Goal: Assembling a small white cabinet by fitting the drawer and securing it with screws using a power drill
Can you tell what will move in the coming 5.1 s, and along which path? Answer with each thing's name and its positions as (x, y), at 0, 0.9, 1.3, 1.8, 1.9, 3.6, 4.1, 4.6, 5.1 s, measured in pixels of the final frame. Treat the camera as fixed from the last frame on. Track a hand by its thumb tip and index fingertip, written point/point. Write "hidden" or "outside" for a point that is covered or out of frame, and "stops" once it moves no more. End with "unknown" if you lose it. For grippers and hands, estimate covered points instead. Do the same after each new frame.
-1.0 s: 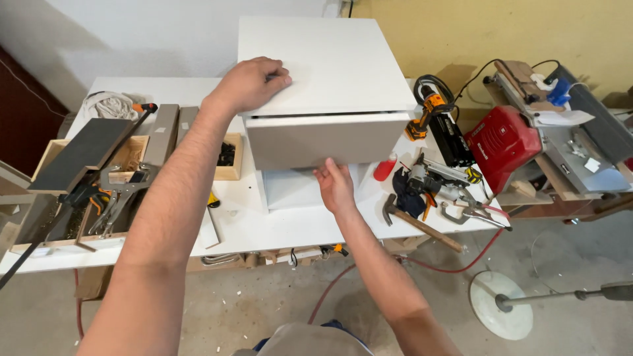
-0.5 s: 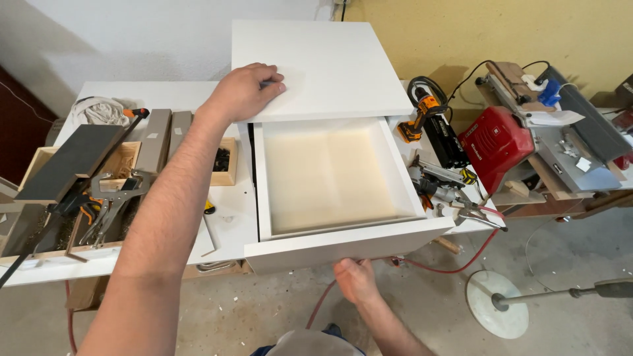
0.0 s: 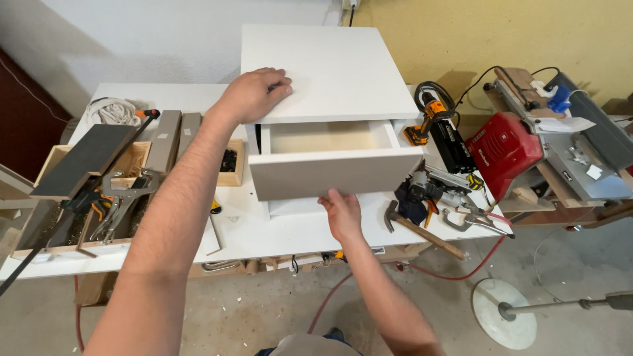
white drawer with taupe front: (333, 166) (337, 143) (326, 143) stops
left hand: (289, 88)/(288, 88) (324, 164)/(324, 127) (301, 286)/(289, 291) outside/(342, 321) (335, 354)/(349, 339) unknown
right hand: (330, 198)/(339, 208) (306, 258)/(300, 267) (339, 343)/(338, 353) (359, 349)/(324, 342) outside outside outside outside outside

